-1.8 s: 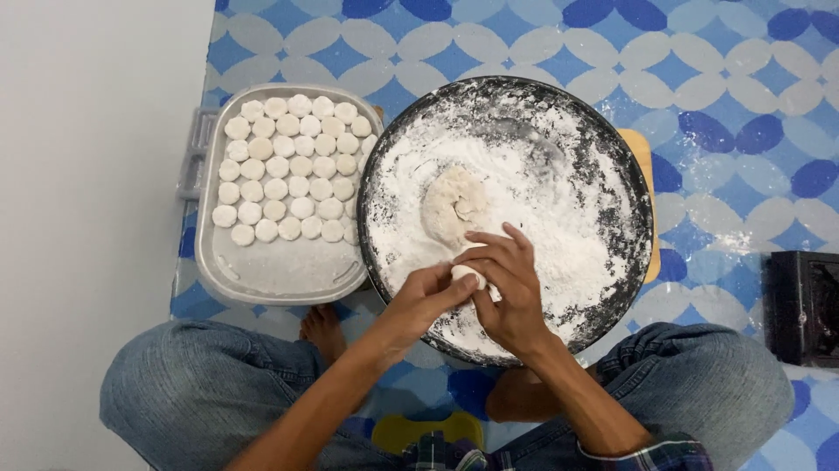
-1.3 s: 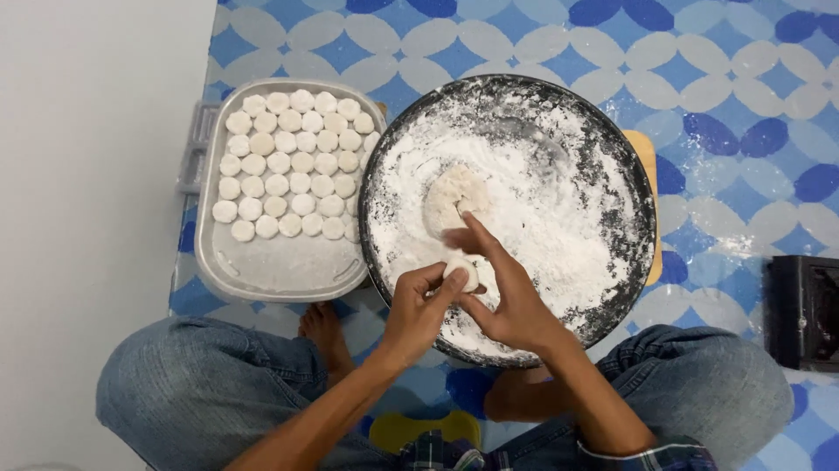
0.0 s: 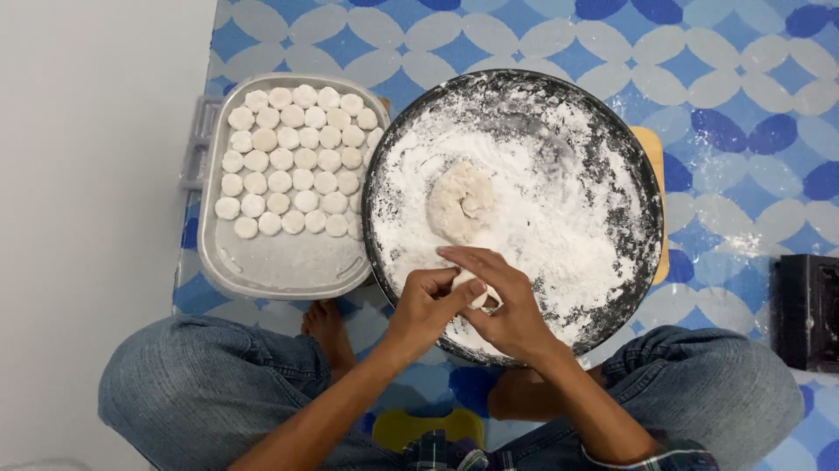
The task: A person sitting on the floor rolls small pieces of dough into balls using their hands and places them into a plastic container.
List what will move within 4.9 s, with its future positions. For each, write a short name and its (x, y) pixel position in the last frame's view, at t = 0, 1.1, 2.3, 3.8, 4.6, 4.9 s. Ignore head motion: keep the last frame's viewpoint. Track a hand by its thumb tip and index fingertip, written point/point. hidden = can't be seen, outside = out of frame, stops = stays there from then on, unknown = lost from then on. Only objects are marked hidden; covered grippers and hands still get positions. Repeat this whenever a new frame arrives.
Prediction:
small piece of white dough: (472, 290) (482, 282) (482, 266) (489, 273) (515, 281) (527, 285)
left hand: (479, 282)/(459, 316) (491, 302)/(490, 288) (481, 268)/(489, 275) (513, 295)/(491, 233) (450, 247)/(478, 256) (540, 292)/(517, 223)
right hand: (447, 302)/(443, 253) (443, 287)/(454, 240) (461, 269)/(455, 221) (468, 261)/(489, 199) (509, 225)/(487, 198) (566, 252)/(528, 187)

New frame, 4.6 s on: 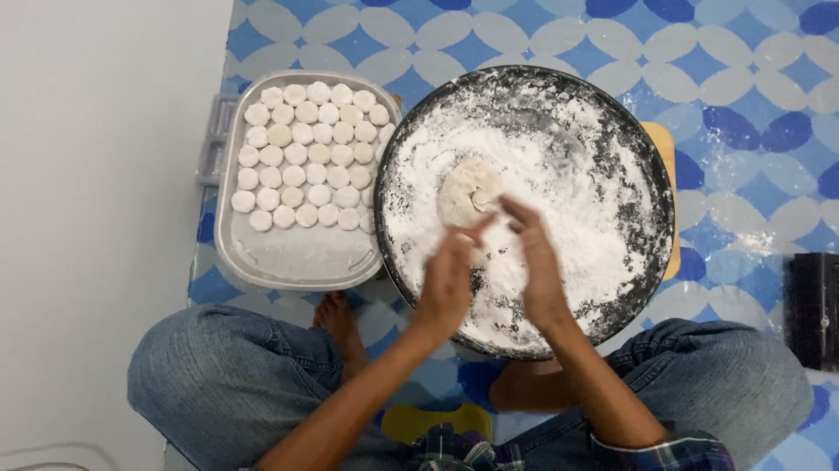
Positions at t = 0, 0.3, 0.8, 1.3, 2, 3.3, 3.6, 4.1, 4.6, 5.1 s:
small piece of white dough: (527, 271) (539, 274) hidden hidden (531, 261) (544, 267) (529, 265) (464, 231) (461, 243) (474, 228)
left hand: (464, 237)/(489, 247) (555, 279)/(530, 213) (555, 249)/(502, 185) (454, 203)/(440, 157) (573, 295)/(514, 228) (559, 290)/(553, 248) (535, 275)/(532, 264) (482, 235)/(462, 236) (460, 219)/(437, 247) (447, 215)/(437, 235)
right hand: (522, 214)/(498, 190) (579, 241)/(539, 178) (580, 248)/(531, 188) (511, 314)/(486, 220) (551, 261)/(515, 192) (616, 217)/(564, 170) (608, 211)/(531, 175) (483, 245)/(462, 246) (498, 235)/(489, 280) (504, 233)/(503, 226)

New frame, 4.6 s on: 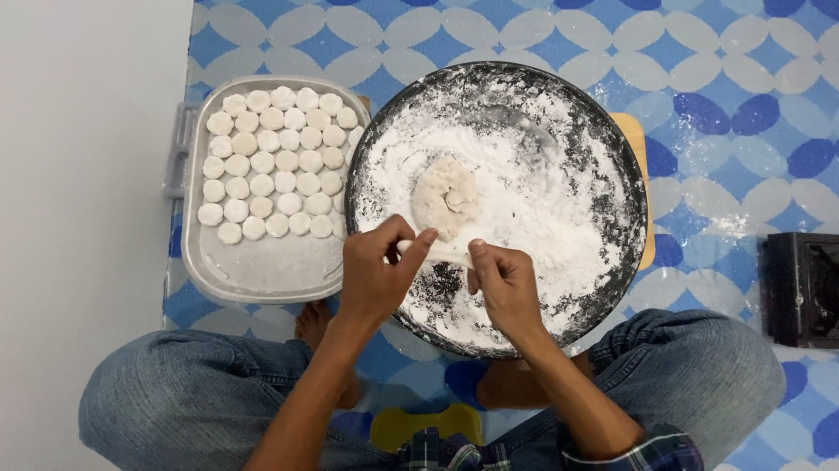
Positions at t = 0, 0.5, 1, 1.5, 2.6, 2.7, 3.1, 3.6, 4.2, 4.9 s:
small piece of white dough: (439, 254) (453, 238) (457, 256) (461, 245) (526, 284) (497, 292) (481, 284) (499, 286) (493, 320) (486, 363)
left hand: (436, 231)/(415, 260) (424, 227)/(415, 247) (414, 222)/(417, 232) (438, 253)/(437, 236) (549, 349)/(509, 238) (532, 308)/(460, 209) (495, 276)/(473, 214) (533, 316)/(519, 268) (440, 262)/(437, 212) (467, 280)/(474, 227)
right hand: (477, 244)/(470, 290) (483, 241)/(483, 234) (513, 227)/(502, 277) (483, 247)/(490, 235) (586, 240)/(517, 183) (589, 237)/(523, 180) (526, 301)/(486, 224) (556, 235)/(504, 187) (500, 307)/(460, 221) (520, 262)/(491, 204)

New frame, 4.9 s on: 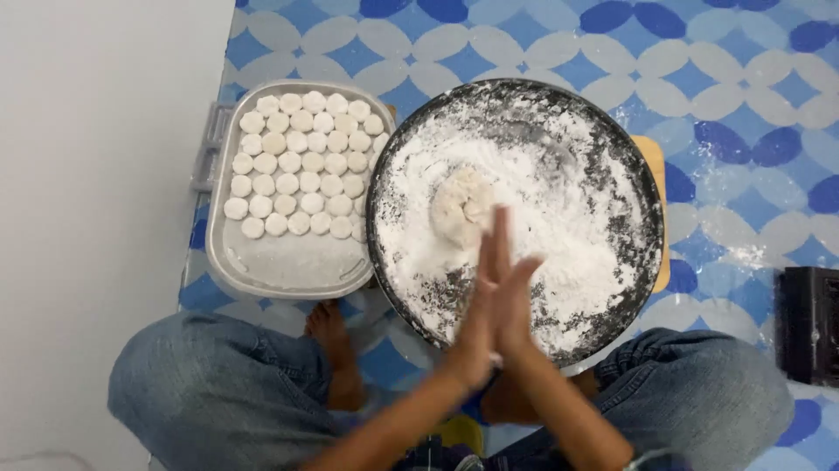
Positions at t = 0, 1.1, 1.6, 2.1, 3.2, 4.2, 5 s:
small piece of white dough: (496, 358) (484, 273) (443, 241) (473, 260) hidden (477, 285) (430, 308)
left hand: (481, 276)/(488, 226) (457, 253)/(497, 248) (415, 220)/(433, 215) (470, 263)/(491, 228) (426, 244)/(416, 191) (461, 259)/(448, 195) (358, 220)/(378, 181)
right hand: (534, 259)/(506, 204) (545, 247)/(496, 200) (484, 252)/(472, 238) (470, 271)/(482, 252) (516, 313)/(480, 226) (564, 285)/(517, 210) (425, 315)/(413, 270)

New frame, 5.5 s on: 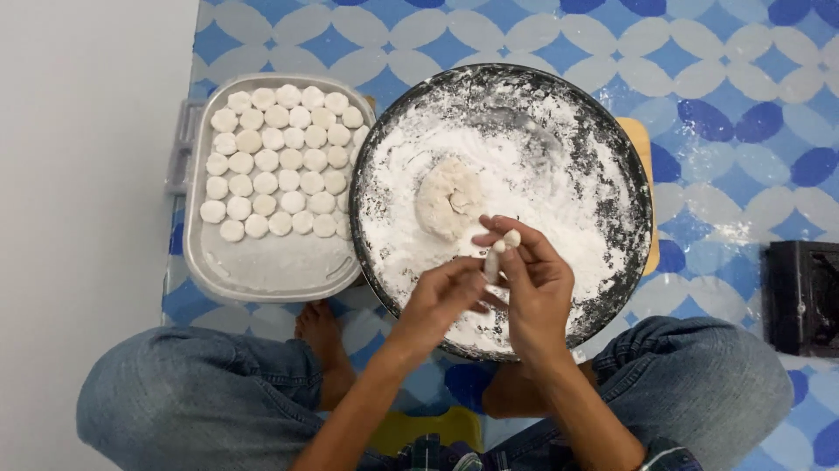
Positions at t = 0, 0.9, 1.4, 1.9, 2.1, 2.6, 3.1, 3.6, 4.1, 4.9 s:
small piece of white dough: (499, 251) (482, 255) (480, 246) (469, 261) (464, 245) (463, 238) (463, 227) (472, 253) (462, 264) (457, 250)
left hand: (485, 277)/(500, 269) (459, 262)/(464, 250) (460, 261)/(457, 253) (460, 265)/(461, 256) (442, 253)/(443, 242) (400, 236)/(400, 223) (397, 233)/(400, 220) (470, 271)/(478, 235) (456, 274)/(446, 211) (410, 244)/(410, 236)
right hand: (498, 244)/(495, 219) (490, 267)/(504, 252) (491, 249)/(491, 235) (498, 239)/(488, 234) (488, 253)/(482, 238) (542, 226)/(520, 245) (508, 233)/(509, 225) (468, 255)/(479, 245) (459, 266)/(454, 247) (504, 235)/(503, 231)

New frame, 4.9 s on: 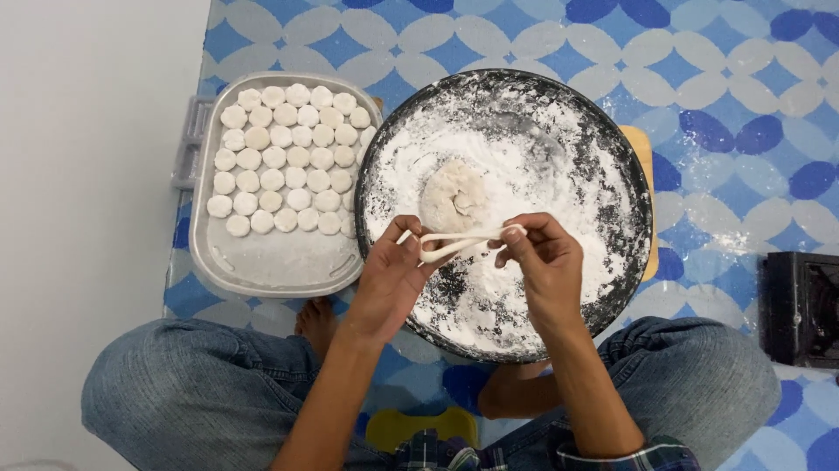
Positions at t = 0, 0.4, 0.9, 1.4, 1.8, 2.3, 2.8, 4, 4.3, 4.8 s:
small piece of white dough: (461, 242) (476, 242) (491, 245) (479, 256) (461, 256) (472, 251) (476, 254) (477, 248) (478, 255) (452, 252)
left hand: (415, 235)/(415, 228) (429, 242)/(426, 215) (462, 279)/(461, 214) (465, 275)/(477, 243) (461, 269)/(457, 251) (465, 269)/(469, 243) (469, 264)/(465, 254) (456, 257)/(466, 245) (472, 264)/(465, 237) (467, 261)/(450, 263)
right hand: (509, 229)/(507, 225) (523, 226)/(525, 217) (524, 231)/(527, 219) (497, 245)/(501, 234) (470, 262)/(465, 234) (463, 260)/(470, 221) (479, 255)/(467, 238) (474, 246)/(464, 211) (476, 254)/(474, 199) (452, 289)/(456, 210)

